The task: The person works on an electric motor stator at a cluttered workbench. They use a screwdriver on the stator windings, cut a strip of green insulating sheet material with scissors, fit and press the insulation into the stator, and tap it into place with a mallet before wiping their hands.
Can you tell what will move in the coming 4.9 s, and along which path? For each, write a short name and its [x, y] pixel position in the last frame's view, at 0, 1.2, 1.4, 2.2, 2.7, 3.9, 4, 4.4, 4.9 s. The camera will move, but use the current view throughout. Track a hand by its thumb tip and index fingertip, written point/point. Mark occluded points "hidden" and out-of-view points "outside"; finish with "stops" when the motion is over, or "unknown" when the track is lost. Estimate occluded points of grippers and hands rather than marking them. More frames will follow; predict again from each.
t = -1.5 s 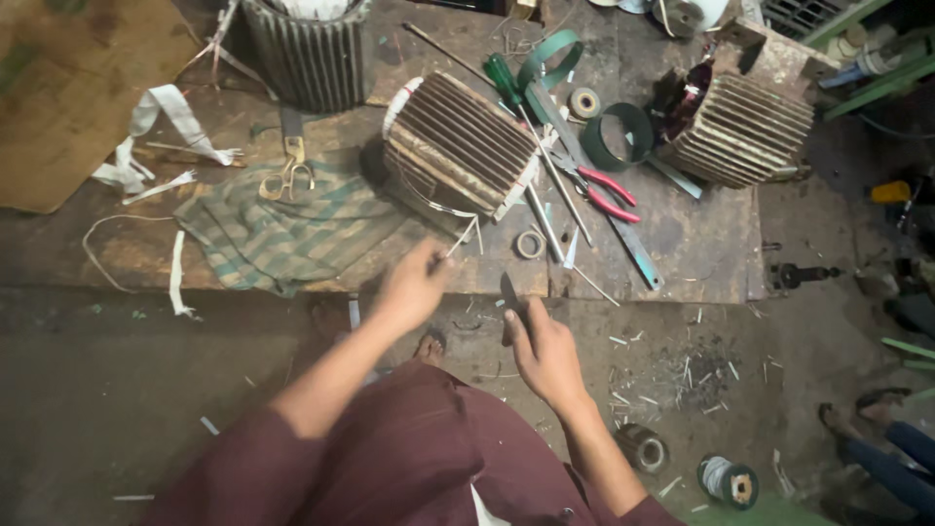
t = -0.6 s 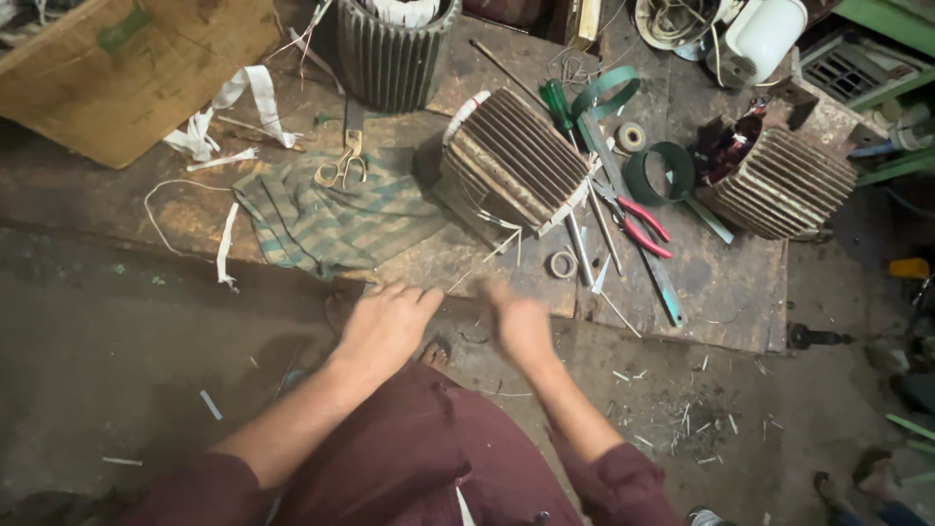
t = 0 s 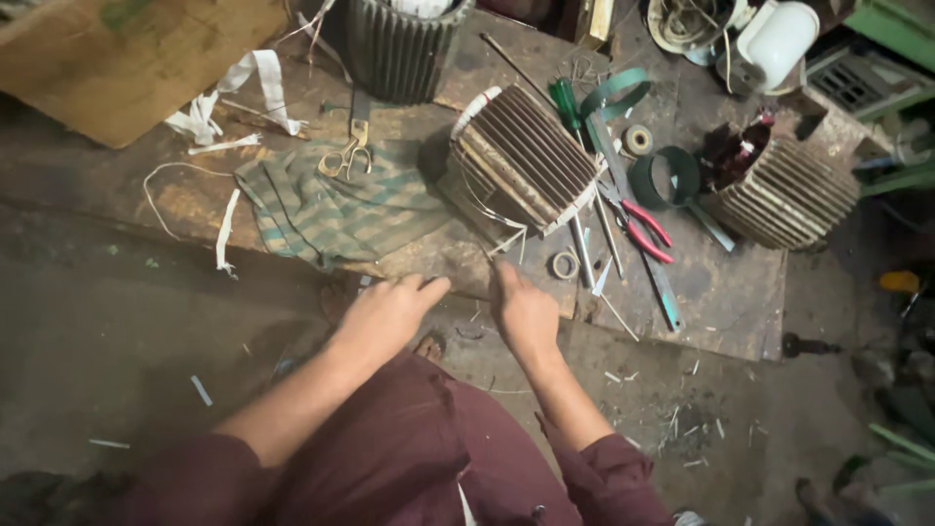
small knife blade: [486, 259] [437, 284] hidden hidden hidden hidden [446, 275] hidden hidden
left hand: [413, 306]/[441, 284] [419, 311]/[437, 286] [419, 309]/[437, 285] [418, 305]/[441, 282] [426, 315]/[435, 294] [426, 282]/[444, 266] [411, 299]/[434, 283] [422, 303]/[430, 292] [406, 296]/[426, 282]
right hand: [494, 289]/[497, 284] [459, 310]/[463, 291] [474, 309]/[470, 278] [473, 311]/[473, 282] [482, 304]/[471, 282] [489, 296]/[494, 273] [474, 309]/[474, 285] [470, 299]/[480, 287] [465, 291]/[477, 286]

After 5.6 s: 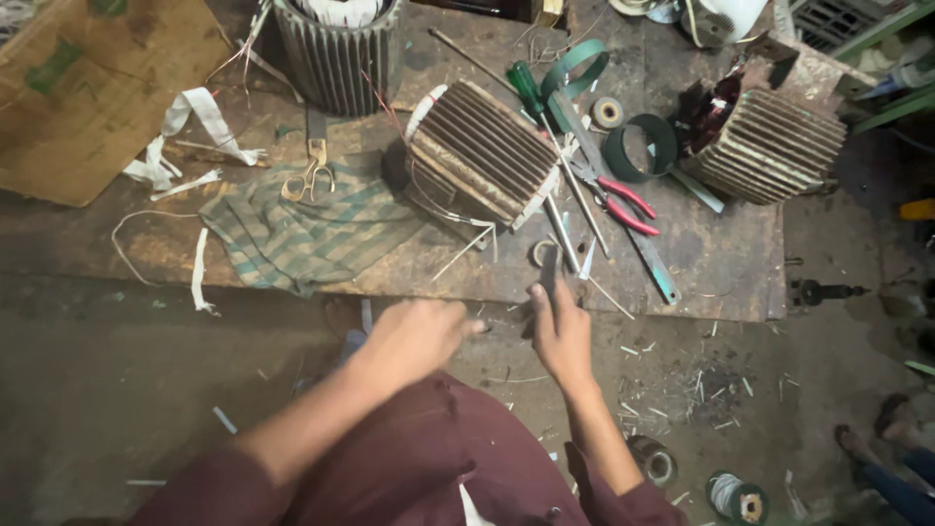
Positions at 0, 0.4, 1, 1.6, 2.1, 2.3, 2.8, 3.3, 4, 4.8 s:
small knife blade: [548, 273] [556, 309] hidden hidden [490, 253] [476, 269] [441, 308] hidden hidden [444, 274]
left hand: [473, 326]/[451, 327] [477, 211]/[463, 227] [418, 319]/[427, 309] [436, 312]/[432, 303] [416, 306]/[434, 282] [419, 314]/[427, 294] [428, 312]/[428, 305] [407, 304]/[433, 286] stops
right hand: [522, 296]/[520, 300] [548, 326]/[547, 330] [485, 297]/[492, 290] [476, 294]/[472, 273] [491, 292]/[489, 272] [469, 300]/[469, 281] [460, 314]/[460, 296] [482, 302]/[480, 280] [480, 293]/[482, 280] [477, 291]/[482, 280]

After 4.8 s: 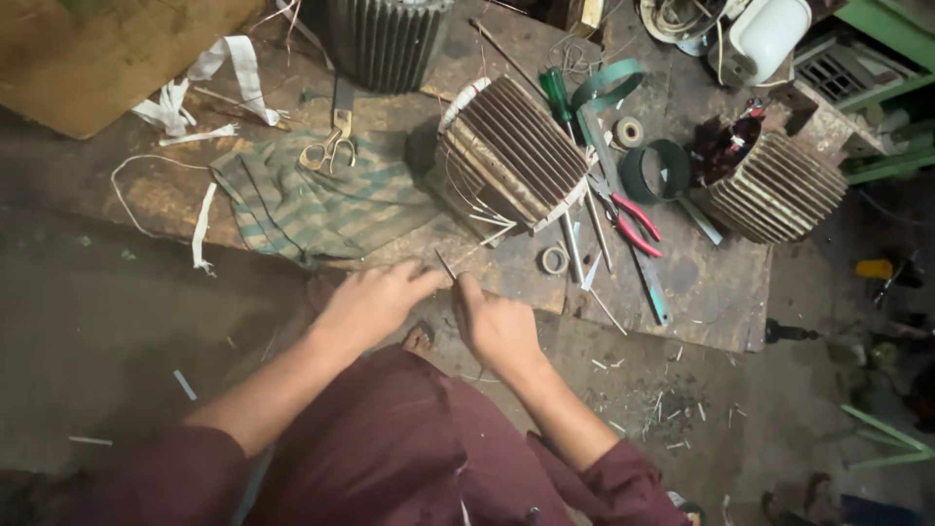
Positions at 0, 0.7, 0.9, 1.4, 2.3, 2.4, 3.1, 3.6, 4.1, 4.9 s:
small knife blade: [446, 266] [502, 265] [445, 264] [435, 276] [441, 286] [498, 249] [441, 300] [470, 271] [502, 241] [611, 267]
left hand: [411, 292]/[439, 274] [432, 281]/[446, 260] [413, 295]/[441, 275] [427, 301]/[436, 282] [428, 298]/[427, 293] [424, 294]/[430, 287] [426, 293]/[428, 270] [406, 287]/[423, 270] [430, 275]/[433, 265] [319, 233]/[316, 228]
right hand: [476, 288]/[482, 278] [485, 297]/[497, 294] [474, 292]/[483, 285] [472, 300]/[466, 281] [457, 296]/[463, 289] [474, 284]/[479, 280] [448, 305]/[451, 280] [452, 294]/[458, 265] [471, 270]/[480, 267] [586, 276]/[601, 271]

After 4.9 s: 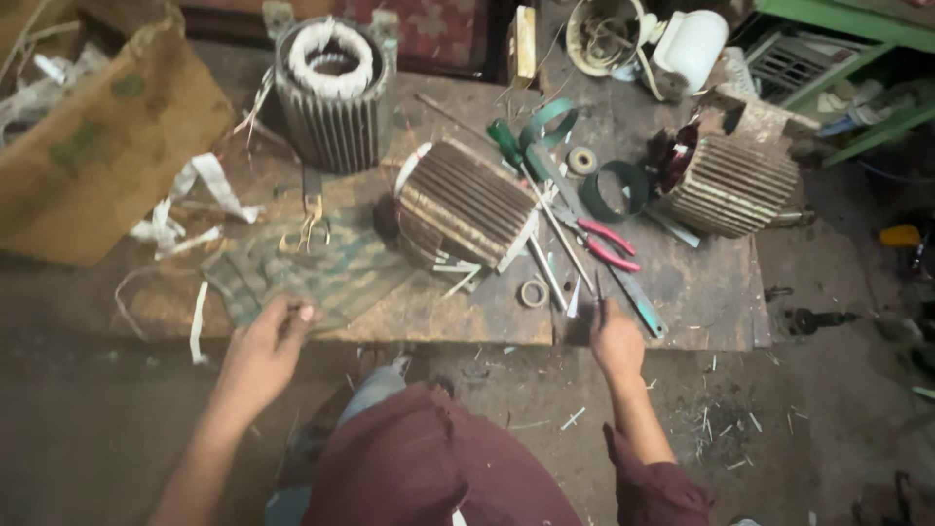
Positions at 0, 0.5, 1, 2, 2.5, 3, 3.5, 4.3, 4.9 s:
small knife blade: [599, 289] [613, 310] stops
rusty finned stator with white-taped windings: [466, 206] [474, 205] [463, 240] [470, 223] [490, 208] [490, 112] [483, 69] stops
green checked cloth: [307, 270] [307, 270] [307, 270] [307, 270] [307, 270] [307, 270] [307, 270] [318, 272] [331, 280]
brass-handled scissors: [311, 216] [311, 216] [311, 216] [311, 216] [311, 216] [311, 216] [311, 216] [308, 240] [318, 244]
bunch of white cloth tape strips: [183, 200] [183, 200] [183, 200] [183, 200] [183, 200] [183, 200] [183, 200] [193, 235] [194, 234]
thin metal rod: [454, 118] [454, 118] [442, 127] [531, 102] [531, 102] [531, 102] hidden hidden hidden
left hand: [307, 311]/[306, 306] [435, 170]/[422, 136] [499, 157]/[489, 107] [511, 252]/[509, 210] [508, 237]/[535, 207] [510, 60]/[514, 64] [278, 76]/[283, 76] [316, 213]/[316, 193] [331, 240]/[328, 212]
right hand: [578, 302]/[592, 294] [514, 275]/[539, 244] [464, 309]/[507, 279] [490, 304]/[502, 282] [495, 293]/[518, 276] [454, 146]/[488, 134] [454, 85]/[481, 73] [407, 309]/[393, 279] [435, 328]/[433, 313]

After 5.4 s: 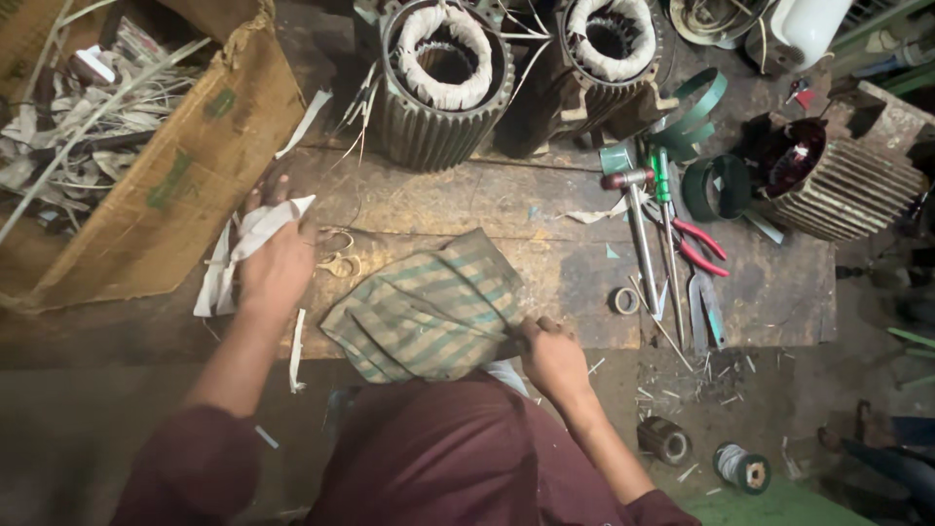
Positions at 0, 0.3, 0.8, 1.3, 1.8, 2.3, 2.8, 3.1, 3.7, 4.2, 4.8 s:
finned stator with bare copper windings: [837, 175] [837, 175] [837, 175] [837, 175] [837, 175] [837, 175] [833, 168] [828, 182] [748, 322] [767, 339] [689, 339]
green checked cloth: [427, 311] [434, 308] [450, 317] [481, 284] [447, 268] [481, 269] stops
brass-handled scissors: [324, 256] [294, 269] stops
left hand: [313, 229]/[307, 215] [388, 295]/[361, 261] [388, 311]/[401, 288] [428, 279]/[432, 250] [492, 293]/[495, 270] [636, 279]/[628, 254] [839, 122]/[762, 123] [848, 132]/[799, 144] [742, 295]/[711, 294] [807, 333]/[735, 302] [682, 341]/[613, 317]
right hand: [515, 338]/[519, 324] [485, 313]/[504, 274] [472, 293]/[479, 270] [540, 314]/[561, 284] [641, 270]/[692, 244] [729, 214]/[752, 200] [860, 158]/[821, 163] [840, 204]/[805, 213] [752, 360]/[735, 344] [776, 344]/[752, 333] [708, 332]/[681, 309]

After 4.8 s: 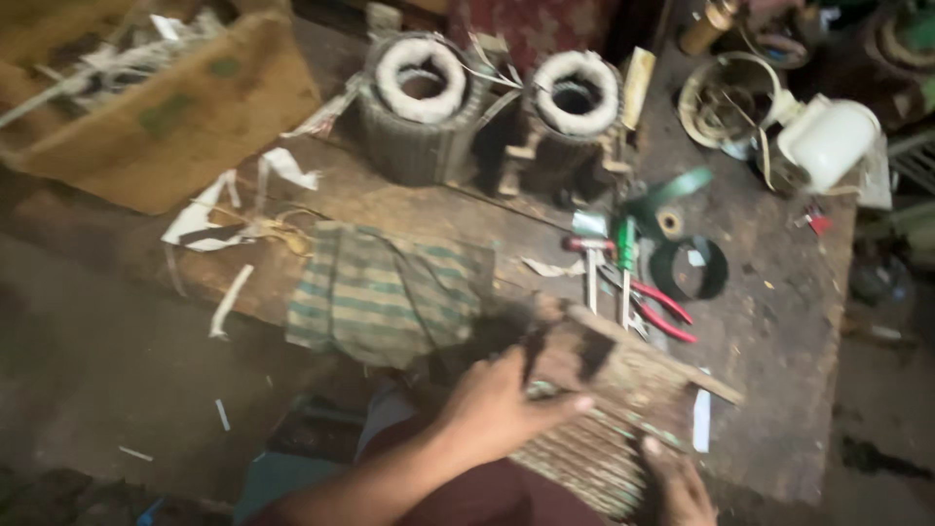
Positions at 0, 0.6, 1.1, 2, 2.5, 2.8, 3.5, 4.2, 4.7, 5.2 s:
finned stator with bare copper windings: [602, 416] [335, 325] [432, 290] [416, 292] [416, 292] [410, 292] [422, 299] [406, 290] stops
left hand: [581, 406]/[533, 370] [302, 325]/[295, 297] [481, 369]/[452, 330] [282, 402]/[261, 371] [337, 321]/[335, 292] [376, 263]/[380, 233] [400, 345]/[423, 307] [387, 227]/[395, 186] [378, 244]/[373, 185] [357, 354]/[354, 314]
right hand: [641, 429]/[629, 402] [392, 300]/[398, 291] [527, 310]/[504, 301] [461, 188]/[447, 179] [574, 172]/[574, 142] [550, 197]/[605, 163] [527, 243]/[555, 205] [527, 360]/[539, 327] [508, 371]/[519, 347] [605, 347]/[633, 335]

